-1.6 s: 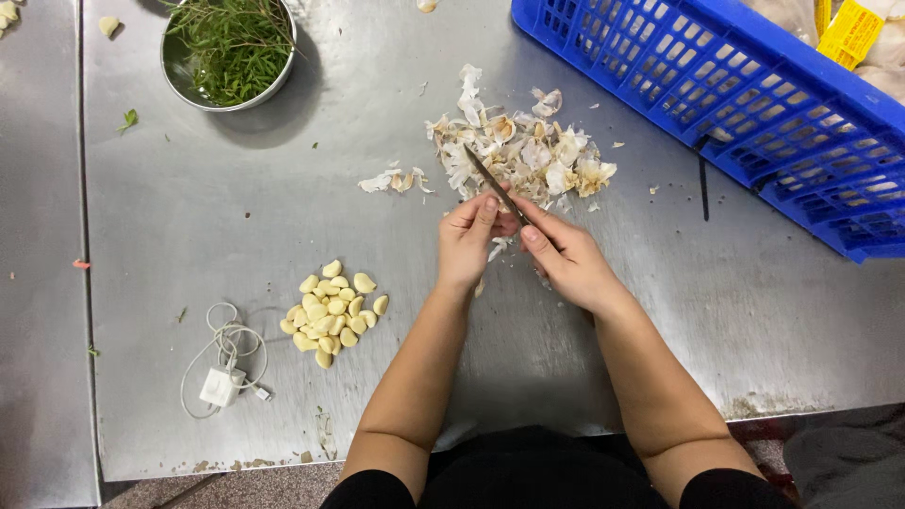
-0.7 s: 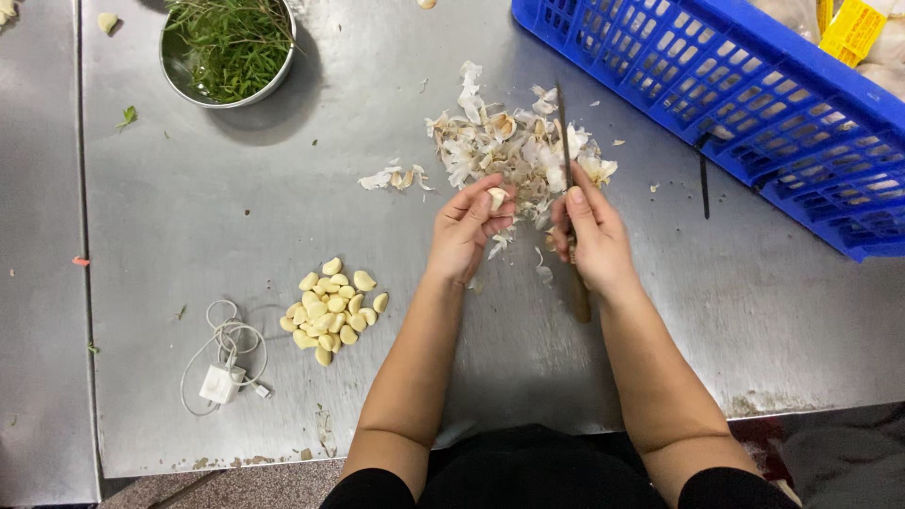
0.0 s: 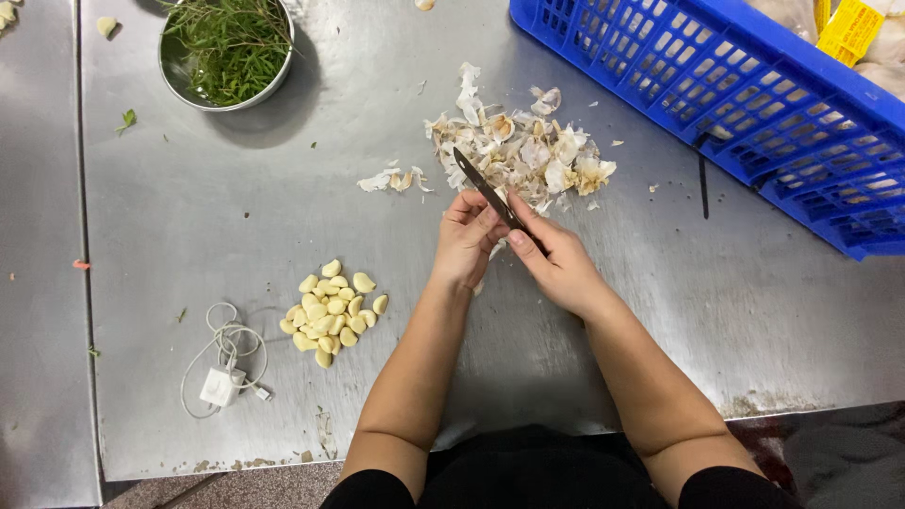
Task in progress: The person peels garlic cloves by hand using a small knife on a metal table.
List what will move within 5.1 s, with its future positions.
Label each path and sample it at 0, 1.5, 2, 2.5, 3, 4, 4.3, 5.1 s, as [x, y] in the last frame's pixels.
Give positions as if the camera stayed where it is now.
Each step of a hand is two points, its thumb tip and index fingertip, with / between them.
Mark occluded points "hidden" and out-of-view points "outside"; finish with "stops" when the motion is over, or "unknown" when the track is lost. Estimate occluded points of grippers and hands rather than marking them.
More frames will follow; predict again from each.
knife with wooden handle: [518, 226] [526, 216] [524, 212] [549, 211] [519, 224] [521, 218] [531, 225] [542, 220]
left hand: [492, 207]/[491, 200] [490, 203]/[505, 194] [516, 221]/[499, 188] [474, 195]/[488, 177] [485, 198]/[489, 190] [492, 207]/[494, 199] [481, 204]/[495, 185] [492, 211]/[497, 187]
right hand: [513, 236]/[512, 190] [537, 223]/[520, 201] [531, 220]/[521, 194] [550, 205]/[540, 206] [519, 231]/[520, 188] [518, 227]/[517, 184] [533, 223]/[518, 195] [542, 217]/[539, 178]

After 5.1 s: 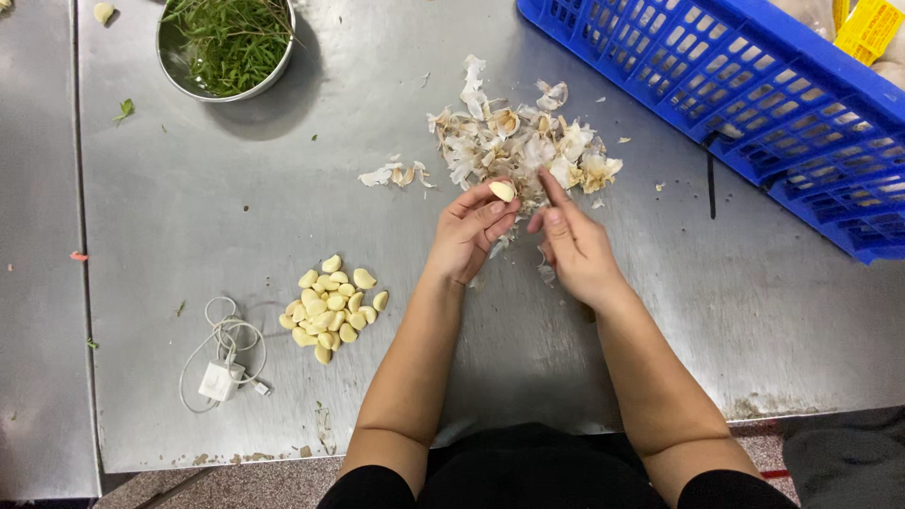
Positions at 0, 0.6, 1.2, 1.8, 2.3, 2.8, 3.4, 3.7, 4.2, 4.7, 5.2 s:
knife with wooden handle: [547, 216] [569, 194] [598, 190] [592, 200] [626, 270] [642, 260] [630, 198] [592, 206] [511, 245] [498, 247] [527, 224]
whole garlic bulb: hidden hidden hidden hidden hidden hidden [717, 112] [539, 184] [494, 198] [483, 209] [499, 213]
left hand: [496, 206]/[501, 182] [494, 206]/[490, 181] [364, 305]/[351, 293] outside outside outside [690, 114]/[709, 65] [525, 172]/[544, 144] [476, 174]/[505, 176] [450, 194]/[481, 178] [473, 198]/[482, 175]
right hand: [547, 214]/[544, 174] [568, 191]/[560, 159] [592, 179]/[561, 171] [589, 180]/[572, 172] [613, 174]/[594, 160] [634, 167]/[618, 146] [645, 163]/[616, 187] [605, 196]/[574, 190] [509, 257]/[526, 192] [497, 259]/[511, 198] [536, 231]/[532, 194]

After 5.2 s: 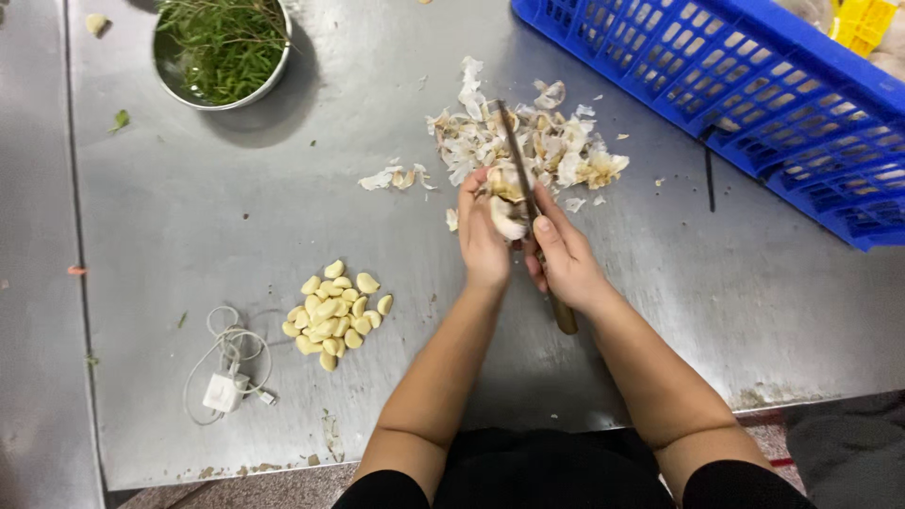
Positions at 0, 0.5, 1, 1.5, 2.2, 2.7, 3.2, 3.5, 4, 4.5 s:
knife with wooden handle: [533, 215] [569, 191] [576, 193] [556, 207] [608, 173] [574, 191] [587, 185] [571, 191] [531, 221] [544, 218]
whole garlic bulb: [506, 205] [542, 218] [546, 224] [536, 230] [563, 203] [546, 220] hidden hidden hidden hidden
garlic clove: hidden hidden hidden hidden hidden hidden [557, 214] [537, 222] [513, 208] [528, 218]
left hand: [481, 191]/[489, 169] [529, 210]/[527, 211] [524, 212]/[534, 226] [522, 216]/[510, 227] [512, 201]/[510, 181] [536, 217]/[536, 205] [523, 214]/[535, 211] [543, 229]/[540, 207] [518, 213]/[508, 200] [530, 223]/[524, 215]
right hand: [543, 220]/[537, 186] [541, 215]/[547, 200] [545, 220]/[551, 206] [534, 228]/[539, 211] [567, 202]/[576, 181] [540, 223]/[551, 207] [566, 203]/[551, 196] [565, 206]/[545, 177] [535, 234]/[535, 187] [549, 223]/[536, 207]

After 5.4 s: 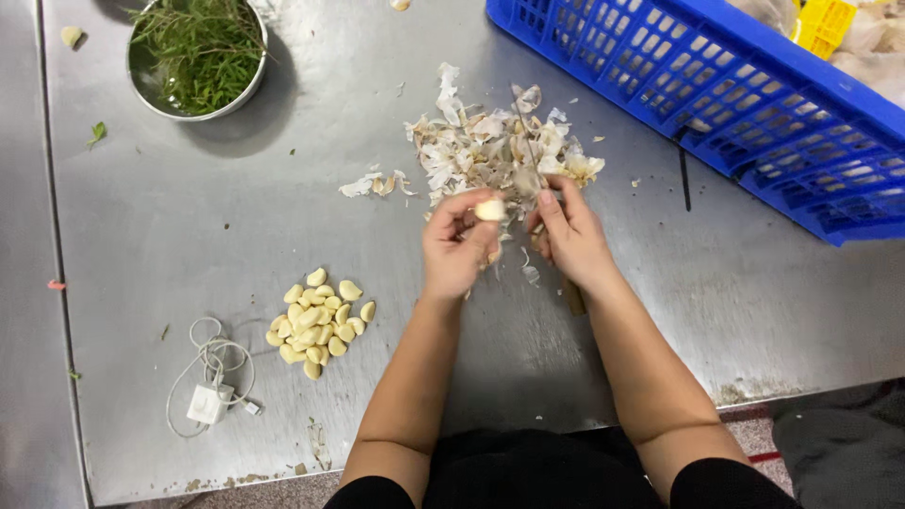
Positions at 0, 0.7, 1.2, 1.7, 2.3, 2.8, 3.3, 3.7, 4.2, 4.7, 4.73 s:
knife with wooden handle: [544, 201] [509, 222] [508, 219] [508, 223] [509, 224] [508, 223] [512, 220] [506, 223] [522, 213] [535, 210] [532, 215]
left hand: [491, 223]/[483, 198] [493, 212]/[498, 182] [492, 214]/[492, 181] [493, 216]/[493, 183] [491, 216]/[489, 191] [489, 214]/[487, 191] [487, 210]/[492, 185] [490, 215]/[492, 183] [483, 208]/[489, 176] [479, 207]/[472, 182] [482, 209]/[476, 183]
right hand: [542, 196]/[539, 184] [508, 233]/[508, 184] [510, 232]/[507, 185] [511, 236]/[506, 191] [514, 239]/[516, 182] [517, 235]/[509, 196] [518, 235]/[521, 180] [506, 239]/[507, 188] [534, 216]/[508, 200] [537, 216]/[534, 172] [529, 222]/[528, 174]

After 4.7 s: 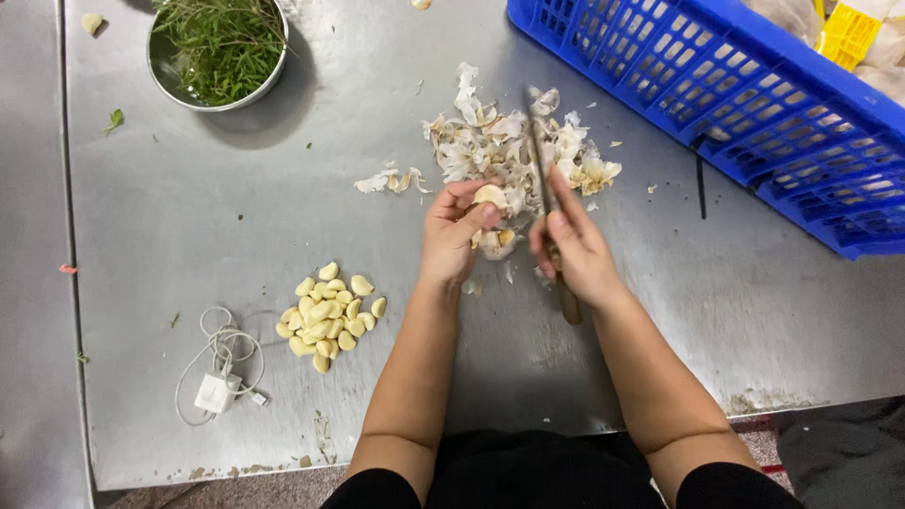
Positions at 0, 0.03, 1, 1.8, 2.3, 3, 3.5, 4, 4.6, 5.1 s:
knife with wooden handle: [549, 208] [545, 213] [527, 214] [559, 198] [532, 211] [535, 207] [550, 207] [564, 205] [539, 214] [520, 217]
garlic clove: [489, 197] [492, 193] [503, 192] [492, 184] [506, 190] [511, 190] [501, 234] hidden hidden hidden
garlic clove: [477, 239] [477, 239] hidden [483, 231] hidden hidden hidden hidden [504, 185] [514, 192]
left hand: [492, 203]/[485, 178] [495, 205]/[490, 179] [501, 207]/[495, 181] [477, 191]/[493, 177] [506, 202]/[507, 175] [510, 202]/[509, 181] [487, 238]/[485, 210] [356, 324]/[328, 303] [499, 199]/[503, 166] [507, 205]/[506, 178]
right hand: [551, 214]/[549, 169] [543, 219]/[543, 171] [535, 224]/[525, 190] [565, 199]/[553, 185] [535, 220]/[523, 183] [545, 212]/[530, 182] [557, 198]/[537, 184] [573, 189]/[561, 161] [530, 221]/[525, 172] [514, 231]/[522, 178]

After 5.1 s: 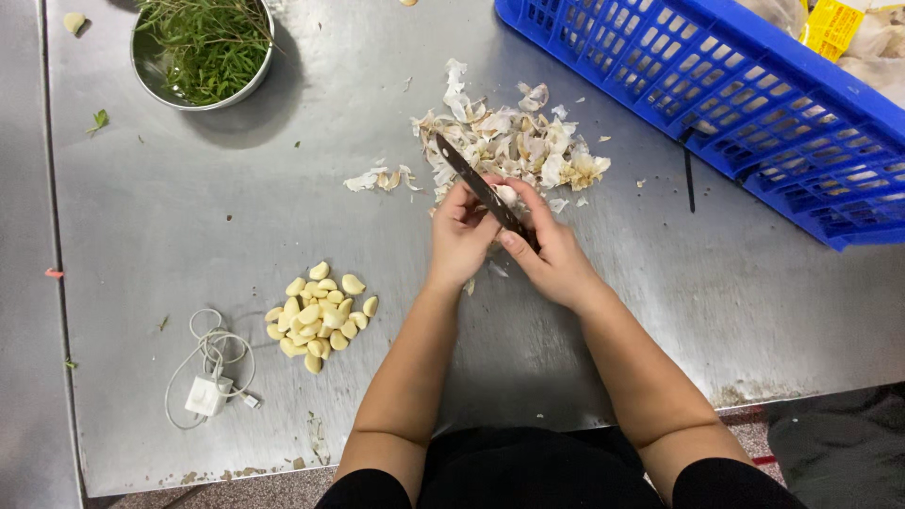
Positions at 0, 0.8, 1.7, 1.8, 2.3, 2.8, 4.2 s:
knife with wooden handle: [511, 221] [542, 209] [512, 217] [511, 217] [524, 209] [524, 204] [514, 212]
left hand: [498, 208]/[497, 181] [503, 207]/[505, 174] [498, 202]/[497, 194] [499, 203]/[497, 193] [505, 213]/[506, 198] [512, 209]/[509, 188] [496, 207]/[489, 187]
right hand: [505, 235]/[512, 182] [567, 199]/[526, 215] [511, 231]/[514, 183] [510, 231]/[514, 185] [530, 221]/[520, 206] [537, 218]/[526, 197] [517, 226]/[510, 185]

